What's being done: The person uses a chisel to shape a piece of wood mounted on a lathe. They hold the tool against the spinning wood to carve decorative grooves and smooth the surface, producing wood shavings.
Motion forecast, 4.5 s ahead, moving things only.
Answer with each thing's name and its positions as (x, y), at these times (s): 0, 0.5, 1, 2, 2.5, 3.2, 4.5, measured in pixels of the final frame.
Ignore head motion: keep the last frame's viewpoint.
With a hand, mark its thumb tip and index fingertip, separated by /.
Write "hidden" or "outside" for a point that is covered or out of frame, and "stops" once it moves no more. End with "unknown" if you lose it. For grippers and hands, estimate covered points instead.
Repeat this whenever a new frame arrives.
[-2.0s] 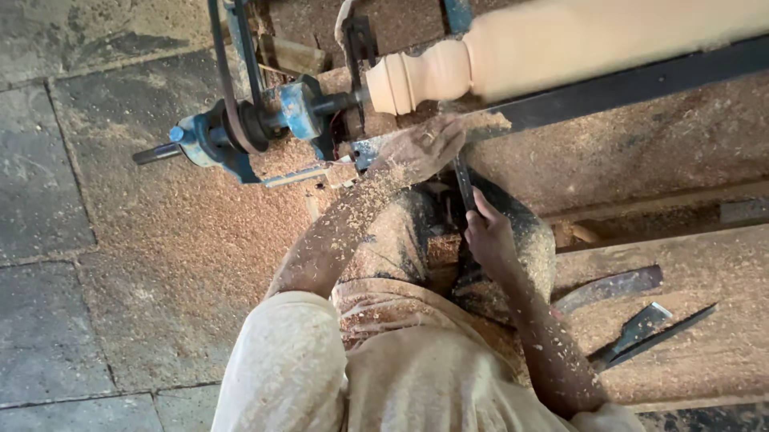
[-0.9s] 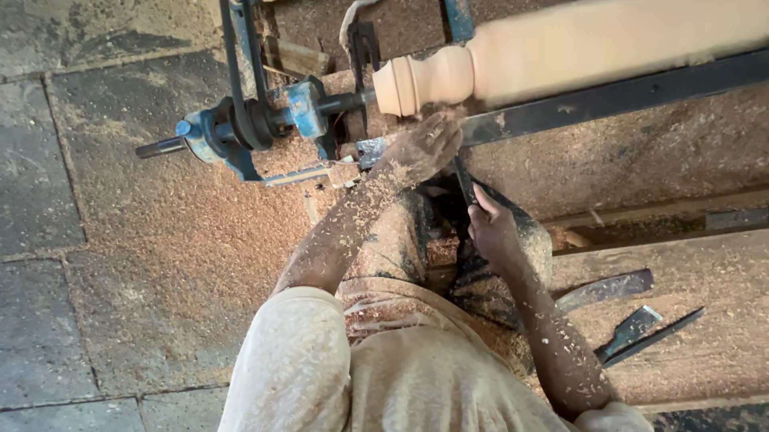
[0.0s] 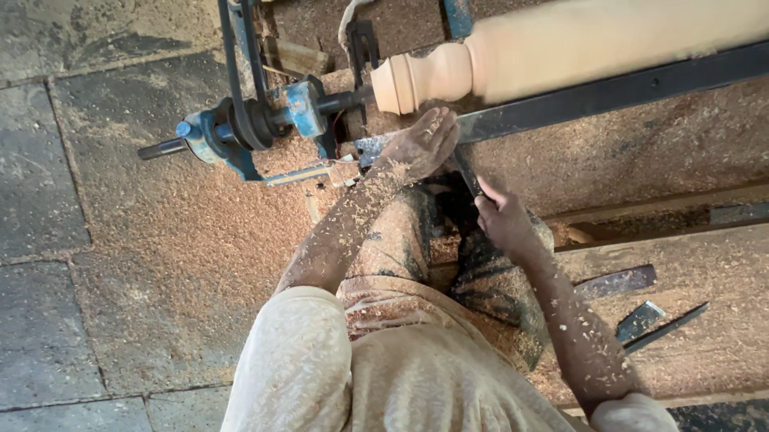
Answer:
long dark steel chisel with pointed end: (469, 176) (475, 168) (474, 194) (484, 190) (481, 211) (454, 200) (465, 194)
left hand: (369, 181)/(439, 110) (441, 137)/(455, 127) (436, 234)/(474, 188) (454, 157)/(476, 141) (404, 197)/(403, 177) (446, 159)/(449, 141) (442, 158)/(472, 136)
right hand: (477, 201)/(477, 178) (496, 194)/(494, 174) (484, 223)/(481, 198) (498, 221)/(494, 195) (494, 254)/(494, 229) (455, 235)/(457, 212) (463, 233)/(468, 210)

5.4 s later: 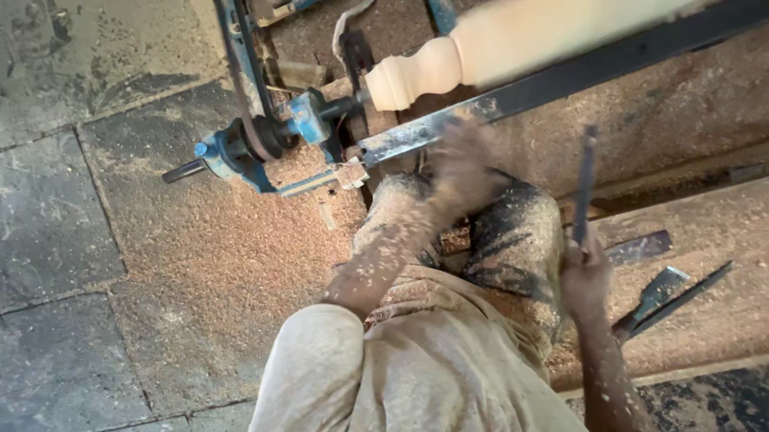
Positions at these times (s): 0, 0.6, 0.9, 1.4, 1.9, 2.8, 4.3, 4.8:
long dark steel chisel with pointed end: (584, 198) (609, 179) (457, 177) (463, 149) (462, 151) (663, 268) (659, 253) (659, 253)
long flat steel chisel: (681, 299) (681, 299) (681, 299) (681, 299) (681, 299) (681, 299) (588, 223) (500, 168)
left hand: (504, 174)/(482, 135) (561, 213)/(561, 212) (436, 160)/(449, 141) (445, 134)/(452, 111) (440, 137)/(449, 112) (421, 229)/(415, 207) (552, 158)/(557, 122) (497, 137)/(526, 97)
right hand: (570, 248)/(579, 219) (571, 245)/(600, 221) (471, 218)/(464, 207) (479, 200)/(479, 173) (479, 197)/(478, 171) (639, 295)/(645, 272) (585, 279)/(585, 277) (500, 192)/(505, 169)

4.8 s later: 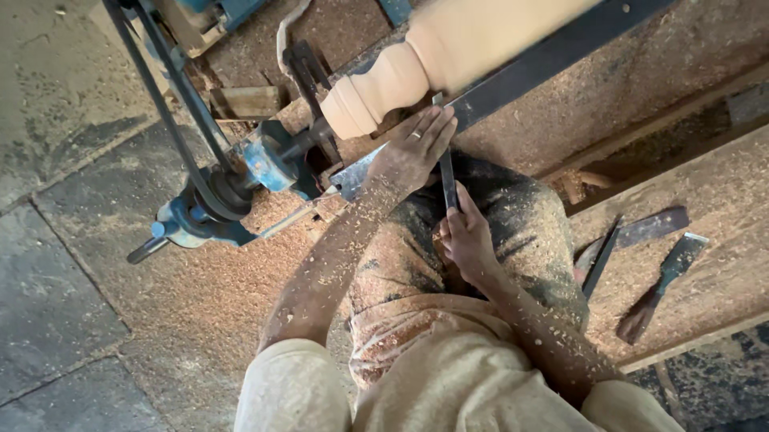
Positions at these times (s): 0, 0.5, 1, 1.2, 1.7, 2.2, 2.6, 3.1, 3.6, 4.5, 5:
long flat steel chisel: (448, 180) (448, 177) (442, 176) (440, 177) (437, 178) (432, 180) (473, 175) (482, 161) (461, 174) (429, 177) (444, 182)
left hand: (433, 159)/(451, 116) (436, 149)/(452, 111) (440, 147)/(449, 111) (442, 140)/(453, 112) (452, 139)/(452, 105) (443, 130)/(450, 103) (463, 156)/(459, 123) (475, 148)/(474, 118) (453, 143)/(459, 114) (435, 114)/(434, 102) (443, 128)/(444, 117)
right hand: (449, 212)/(452, 184) (445, 208)/(452, 178) (438, 210)/(446, 181) (439, 209)/(445, 183) (431, 212)/(441, 174) (424, 210)/(435, 172) (486, 201)/(467, 194) (500, 184)/(494, 157) (462, 194)/(464, 165) (420, 192)/(404, 189) (434, 198)/(436, 178)

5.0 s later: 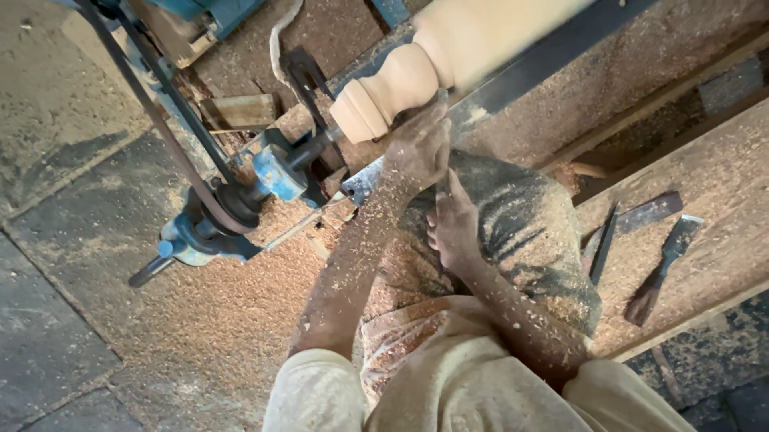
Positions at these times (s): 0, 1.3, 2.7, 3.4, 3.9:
long flat steel chisel: (442, 178) (516, 153) (443, 192) (581, 186) outside
left hand: (442, 124)/(442, 113) (483, 129)/(491, 101) (439, 126)/(438, 114) (453, 172)/(456, 153) (483, 261)/(482, 243)
right hand: (438, 193)/(438, 173) (513, 177)/(507, 151) (439, 193)/(426, 185) (576, 227)/(573, 206) (743, 299)/(745, 288)

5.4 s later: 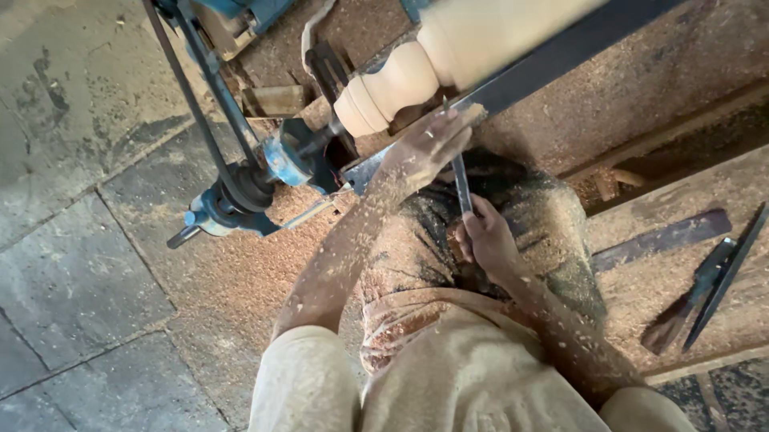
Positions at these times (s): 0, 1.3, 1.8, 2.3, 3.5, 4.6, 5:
long dark steel chisel with pointed end: (461, 186) (467, 170) (469, 175) (472, 171) (476, 172) (472, 178) (582, 206)
left hand: (445, 155)/(466, 132) (450, 138)/(461, 110) (442, 146)/(460, 117) (463, 134)/(476, 115) (427, 159)/(446, 126) (387, 189)/(386, 186) (439, 232)/(426, 201)
right hand: (467, 214)/(462, 196) (472, 206)/(476, 177) (473, 208)/(478, 178) (474, 208)/(478, 177) (481, 208)/(485, 179) (474, 205)/(477, 174) (591, 283)/(595, 258)

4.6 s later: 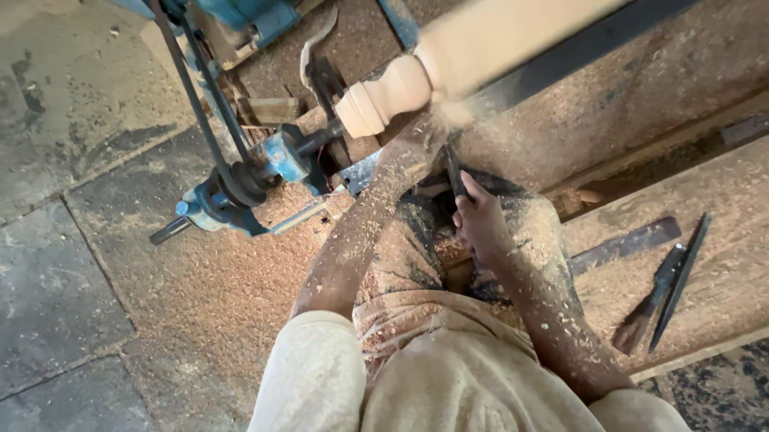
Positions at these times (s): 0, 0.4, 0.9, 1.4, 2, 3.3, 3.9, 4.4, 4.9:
long dark steel chisel with pointed end: (455, 176) (554, 210) (587, 280) stops
long flat steel chisel: (680, 282) (680, 282) (669, 271) (535, 207) (416, 194) (447, 188) (470, 173) (488, 174) (491, 150)
left hand: (380, 172)/(382, 160) (425, 222)/(414, 191) (380, 265)/(363, 237) (403, 184)/(396, 174) (430, 143)/(433, 126) (443, 150)/(443, 130) (458, 153)/(459, 121) (452, 143)/(460, 124) (454, 156)/(465, 125)
right hand: (457, 200)/(459, 174) (564, 276)/(567, 254) (651, 312)/(657, 312) (542, 259)/(533, 257) (406, 196)/(422, 171) (439, 197)/(447, 174) (474, 192)/(476, 169) (500, 193)/(507, 171) (511, 163)/(510, 142)

